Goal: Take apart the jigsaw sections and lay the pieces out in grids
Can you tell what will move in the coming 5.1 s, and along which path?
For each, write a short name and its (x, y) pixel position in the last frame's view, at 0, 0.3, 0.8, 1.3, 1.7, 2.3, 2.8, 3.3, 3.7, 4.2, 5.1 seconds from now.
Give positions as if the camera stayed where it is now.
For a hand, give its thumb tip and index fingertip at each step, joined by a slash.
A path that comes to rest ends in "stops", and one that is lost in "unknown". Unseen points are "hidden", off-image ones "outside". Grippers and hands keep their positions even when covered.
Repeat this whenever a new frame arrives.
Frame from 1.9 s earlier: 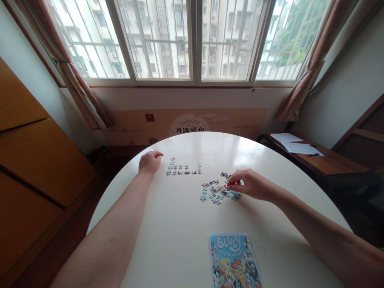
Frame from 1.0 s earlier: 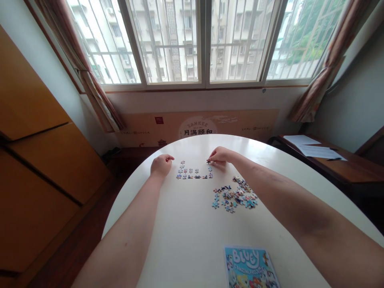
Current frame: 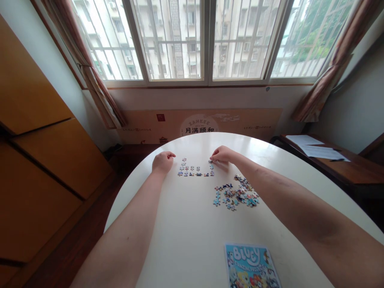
pale multicolored jigsaw piece: hidden hidden hidden hidden (254, 199) (254, 201) (250, 180) (251, 179) (250, 175) (228, 162) (210, 157)
left hand: (170, 158)/(175, 157) (170, 158)/(175, 157) (170, 156)/(175, 156) (170, 157)/(175, 156) (170, 157)/(175, 156) (169, 155)/(175, 154) (175, 148)/(181, 146) (165, 154)/(169, 152) stops
right hand: (211, 160)/(213, 160) (221, 147)/(221, 149) (262, 202)/(253, 196) (265, 202)/(258, 201) (257, 203)/(255, 202) (257, 203)/(256, 203) (250, 181)/(247, 179) (250, 179)/(248, 178) (253, 177)/(246, 175) (226, 164)/(226, 162) (209, 157)/(209, 156)

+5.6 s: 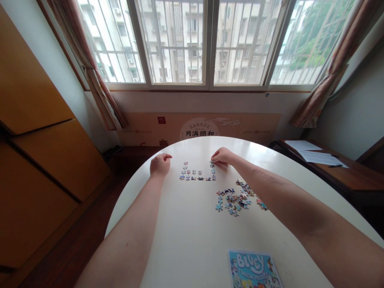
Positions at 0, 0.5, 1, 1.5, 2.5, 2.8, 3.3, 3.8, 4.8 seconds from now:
light blue jigsaw piece: hidden (260, 201) (265, 204) (265, 214) stops
blue and black jigsaw piece: hidden (265, 206) (268, 205) (271, 204) (269, 226) stops
pink and orange jigsaw piece: hidden hidden hidden (266, 196) (266, 196) (273, 207) stops
pinkish patterned jigsaw piece: hidden hidden hidden hidden hidden hidden (260, 192) (262, 194) (267, 198)
left hand: (166, 159)/(171, 158) (167, 159)/(172, 157) (168, 159)/(172, 157) (168, 159)/(172, 157) (168, 160)/(172, 157) (168, 159)/(172, 157) (168, 159)/(172, 157) (168, 159)/(172, 157) (191, 143)/(197, 143)
right hand: (212, 161)/(212, 160) (242, 159)/(241, 160) (272, 206)/(271, 205) (280, 224)/(271, 209) (267, 189)/(264, 192) (277, 206)/(275, 207) (260, 193)/(261, 191) (263, 195)/(261, 193) (263, 189)/(258, 189)

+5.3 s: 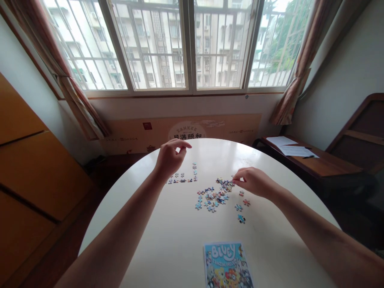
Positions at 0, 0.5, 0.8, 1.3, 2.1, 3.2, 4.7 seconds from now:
grayish patterned jigsaw piece: (233, 179) (225, 171) (202, 157) (167, 163) (169, 164) stops
left hand: (185, 148)/(191, 149) (225, 172)/(228, 170) (200, 155)/(202, 152) (166, 161)/(167, 160) (168, 161)/(167, 160) (208, 196)/(215, 192) (206, 197)/(210, 200)
right hand: (234, 181)/(234, 186) (226, 174)/(224, 177) (230, 169)/(229, 172) (237, 162)/(239, 168) (237, 164)/(239, 170) (226, 193)/(221, 194) (215, 199)/(213, 199)

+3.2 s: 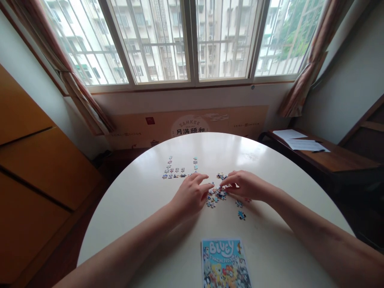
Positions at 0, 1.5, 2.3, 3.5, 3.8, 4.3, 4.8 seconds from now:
light patterned jigsaw piece: hidden (210, 192) (208, 190) (177, 157) stops
left hand: (207, 191)/(214, 188) (205, 192)/(209, 195) (211, 193)/(213, 189) (177, 158)/(177, 156) (177, 155)/(176, 156) stops
right hand: (226, 189)/(221, 189) (214, 195)/(212, 194) (212, 194)/(213, 192) (227, 174)/(224, 176) (229, 173)/(226, 174) (229, 173)/(226, 174) (232, 169)/(230, 170)

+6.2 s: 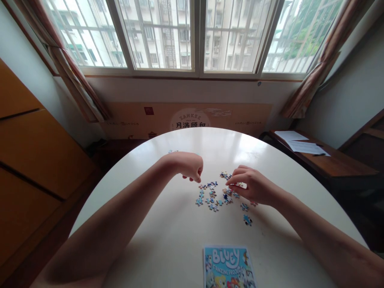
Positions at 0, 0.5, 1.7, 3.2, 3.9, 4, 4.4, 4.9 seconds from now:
dark patterned jigsaw piece: hidden hidden (218, 190) (223, 172) (187, 153) (185, 155) (184, 156) (183, 152)
left hand: (197, 184)/(194, 182) (202, 192)/(192, 189) (200, 188)/(190, 188) (221, 173)/(222, 173) (185, 154)/(186, 152) (185, 155)/(185, 154) (177, 148)/(181, 148) (168, 154)/(181, 153)
right hand: (231, 187)/(226, 189) (232, 194)/(225, 192) (221, 192)/(219, 191) (223, 175)/(223, 173) (233, 169)/(228, 170) (233, 171)/(227, 171) (234, 172)/(228, 174) (233, 173)/(228, 175)

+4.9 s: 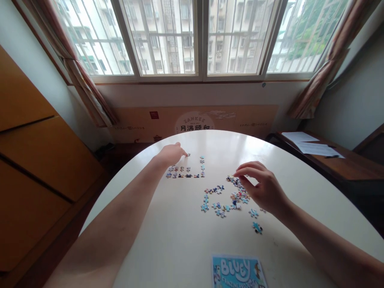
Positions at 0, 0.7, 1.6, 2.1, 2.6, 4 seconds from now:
greenish blue jigsaw piece: hidden (227, 208) (227, 209) (228, 191) (227, 161) (188, 156)
left hand: (174, 157)/(187, 156) (173, 158)/(187, 156) (187, 142)/(191, 141) (216, 169)/(220, 169) (226, 158)/(228, 158) (183, 156)/(190, 157)
right hand: (241, 176)/(235, 179) (241, 178)/(234, 181) (231, 207)/(227, 210) (229, 195)/(229, 196) (241, 175)/(239, 171) (239, 180)/(235, 182)

